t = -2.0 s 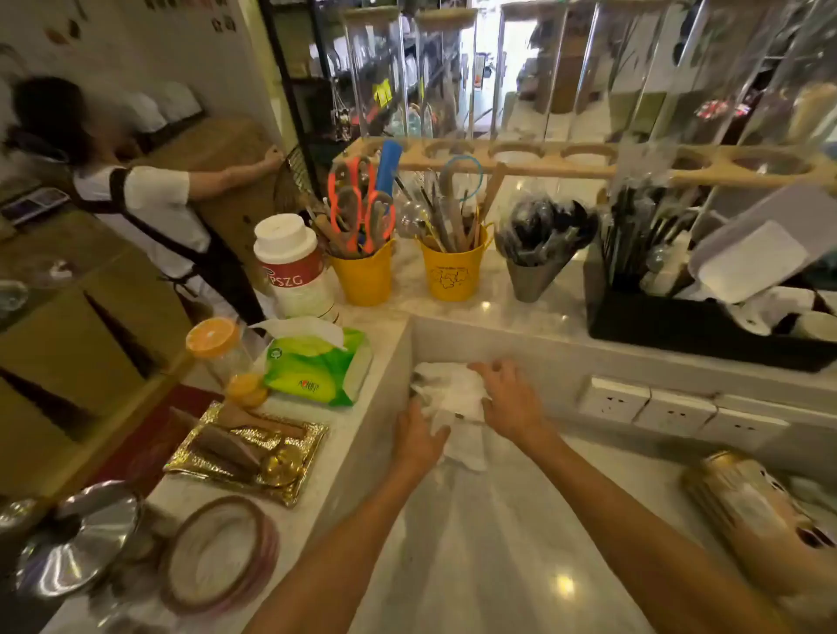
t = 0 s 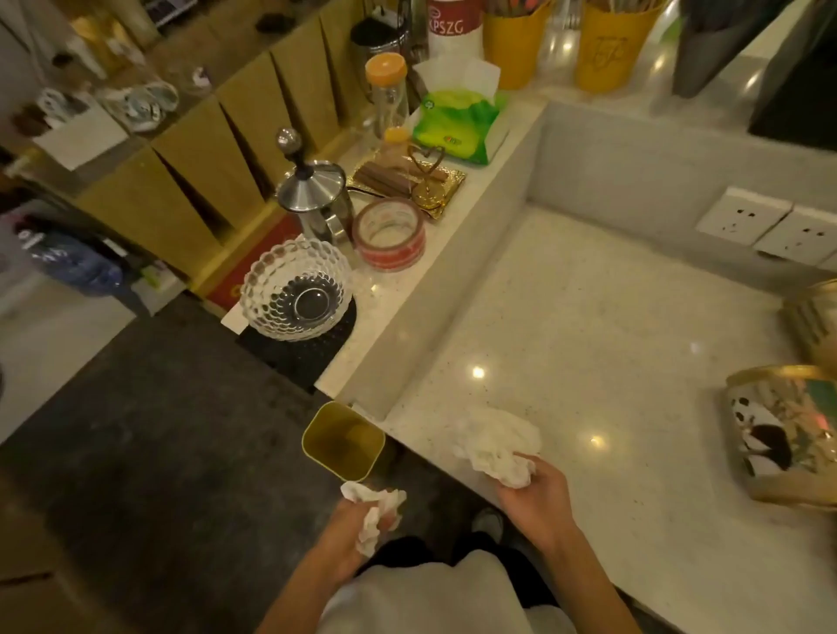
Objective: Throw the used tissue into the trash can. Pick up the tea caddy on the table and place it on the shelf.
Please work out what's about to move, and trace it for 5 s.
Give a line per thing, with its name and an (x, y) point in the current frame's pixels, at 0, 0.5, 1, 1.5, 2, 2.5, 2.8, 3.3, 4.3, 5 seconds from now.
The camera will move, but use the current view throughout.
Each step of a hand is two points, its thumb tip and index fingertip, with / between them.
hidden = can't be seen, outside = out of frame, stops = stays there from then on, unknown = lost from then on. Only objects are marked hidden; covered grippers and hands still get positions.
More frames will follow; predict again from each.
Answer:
small crumpled white tissue: (373, 507) (361, 483) (274, 462) (319, 451) (348, 443) (348, 443) (348, 443) hidden hidden hidden
large crumpled white tissue: hidden (477, 493) (326, 482) (352, 465) (359, 446) stops
wider gold panda tea caddy: (789, 434) (789, 434) (789, 434) (789, 434) (789, 434) (789, 434) (789, 434) (789, 434) (805, 431) (558, 499)
left hand: (387, 518)/(388, 506) (360, 475)/(362, 474) (244, 453)/(245, 452) (307, 450)/(314, 445) (311, 450)/(319, 437) (265, 482)/(275, 475) (354, 555)/(369, 541) (482, 537)/(479, 532) (778, 448)/(756, 440) (558, 557)/(529, 514)

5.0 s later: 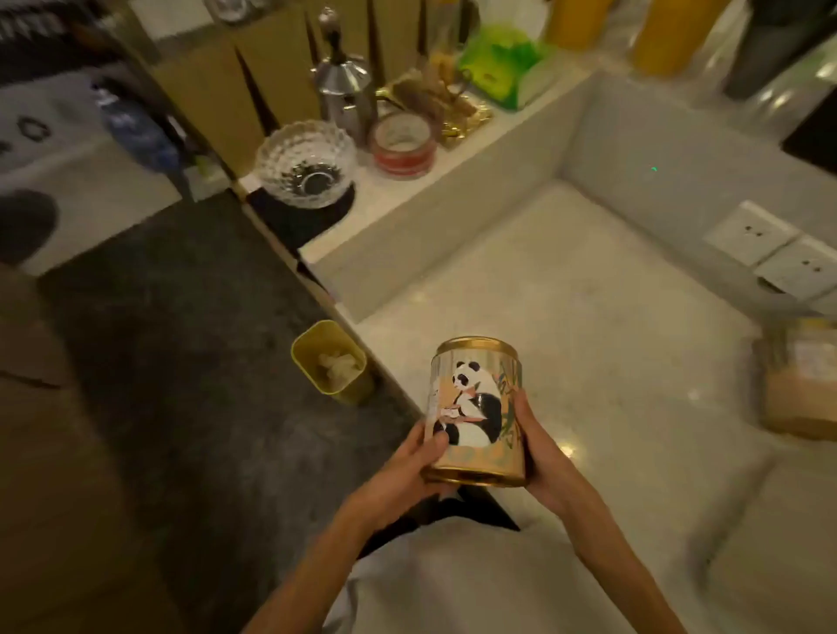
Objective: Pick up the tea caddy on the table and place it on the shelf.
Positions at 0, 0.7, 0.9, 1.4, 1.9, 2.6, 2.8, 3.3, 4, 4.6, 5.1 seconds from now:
wider gold panda tea caddy: (476, 412) outside outside hidden hidden hidden hidden hidden hidden hidden hidden
left hand: (453, 443)/(450, 421) outside outside unknown
right hand: (510, 393)/(482, 396) outside/(7, 562) outside unknown

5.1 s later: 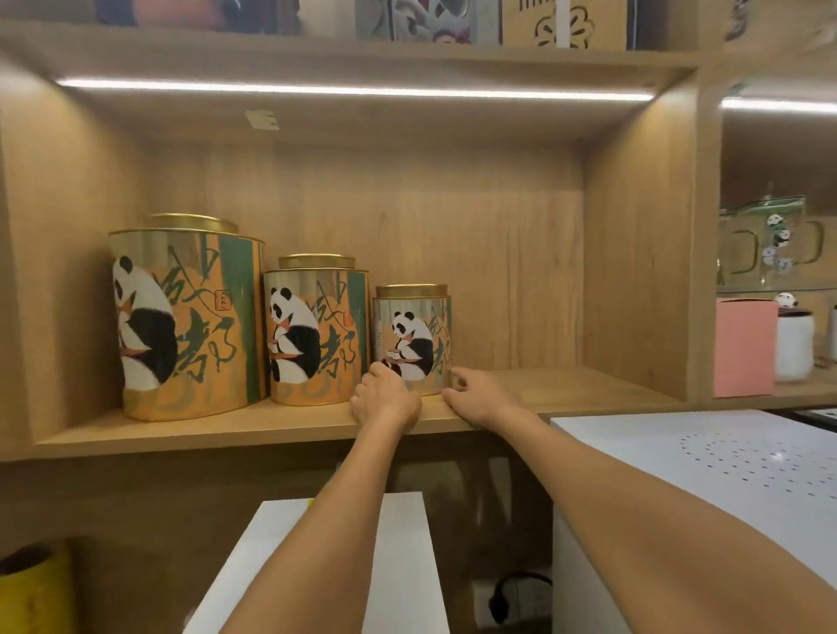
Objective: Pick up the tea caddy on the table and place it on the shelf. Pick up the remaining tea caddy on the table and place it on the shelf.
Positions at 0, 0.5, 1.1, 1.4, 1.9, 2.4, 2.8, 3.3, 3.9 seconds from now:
left hand: (410, 393)/(378, 373) (496, 396)/(475, 382) unknown
right hand: (441, 390)/(446, 374) (583, 356)/(580, 381) unknown

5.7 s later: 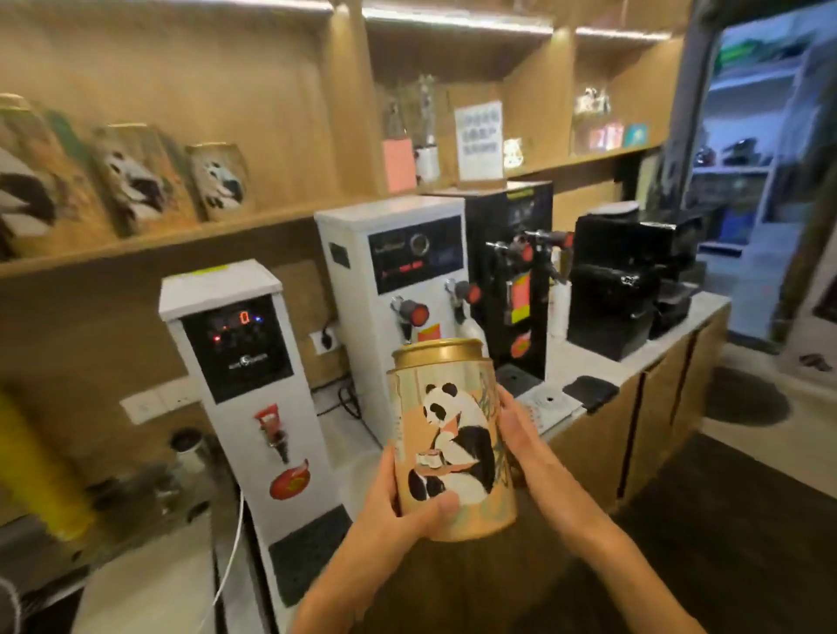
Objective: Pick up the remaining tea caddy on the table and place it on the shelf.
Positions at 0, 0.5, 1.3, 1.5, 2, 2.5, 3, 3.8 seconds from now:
slimmer gold panda tea caddy: (451, 441) (358, 197) (301, 164) (300, 167) (291, 178) (286, 177) stops
left hand: (470, 506)/(430, 433) (371, 235)/(328, 190) (308, 187)/(290, 176) (306, 189)/(291, 179) (292, 197)/(278, 189) (284, 199)/(272, 196) (289, 196)/(268, 189) (281, 196)/(273, 192)
right hand: (493, 406)/(478, 373) (389, 222)/(382, 158) (315, 188)/(309, 163) (314, 189)/(308, 163) (296, 195)/(297, 175) (301, 187)/(304, 179) (307, 188)/(302, 186) (312, 201)/(298, 188)

